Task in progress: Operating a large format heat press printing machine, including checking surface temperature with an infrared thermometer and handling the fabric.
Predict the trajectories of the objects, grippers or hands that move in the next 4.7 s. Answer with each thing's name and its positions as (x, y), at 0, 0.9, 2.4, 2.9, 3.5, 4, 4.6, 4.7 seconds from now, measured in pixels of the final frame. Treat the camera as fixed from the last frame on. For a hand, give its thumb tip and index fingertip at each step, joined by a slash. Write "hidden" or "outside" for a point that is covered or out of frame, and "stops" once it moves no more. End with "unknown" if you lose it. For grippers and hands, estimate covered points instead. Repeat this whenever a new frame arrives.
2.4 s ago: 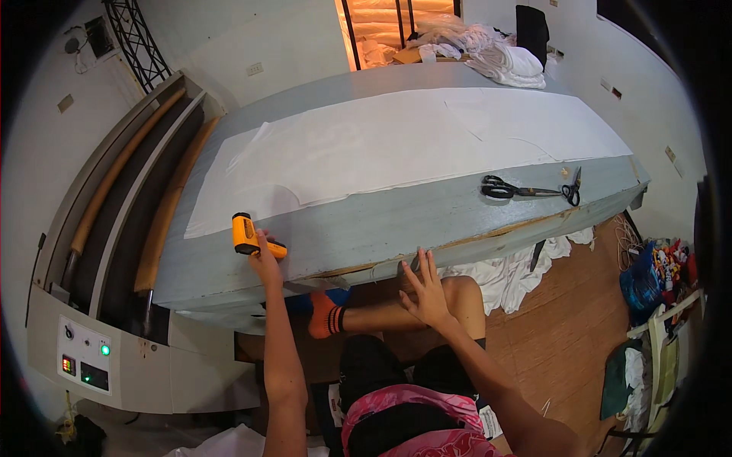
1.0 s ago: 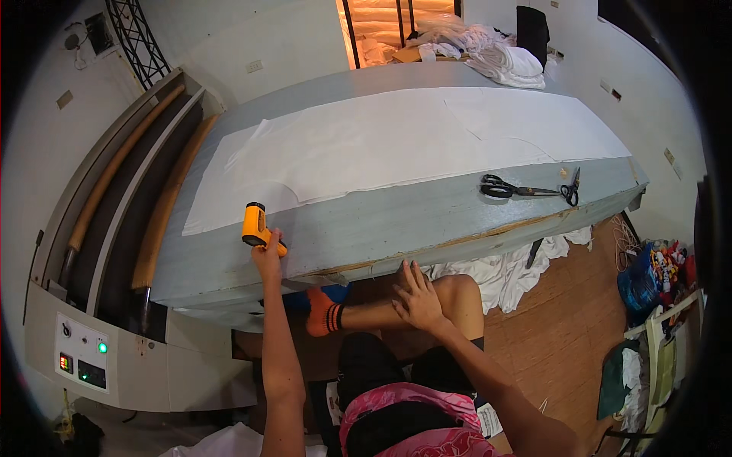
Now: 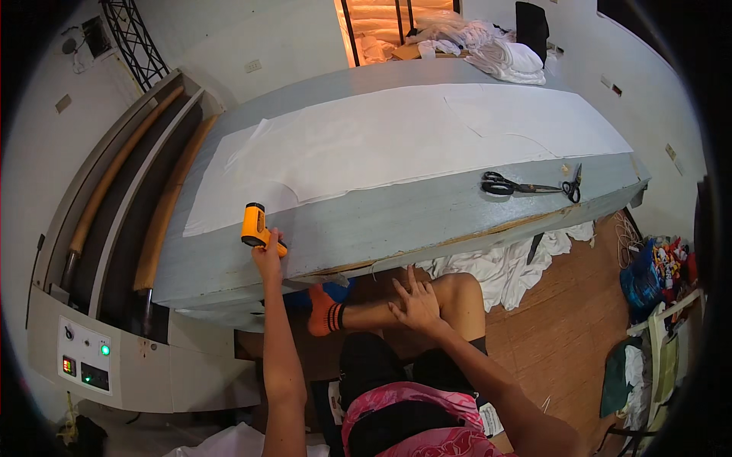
right hand: (391, 305)/(396, 279) (432, 249)/(424, 248) (420, 255)/(429, 257) (420, 255)/(430, 250) (419, 257)/(434, 247) (417, 257)/(429, 249) (424, 264)/(424, 256) (423, 266)/(422, 260)

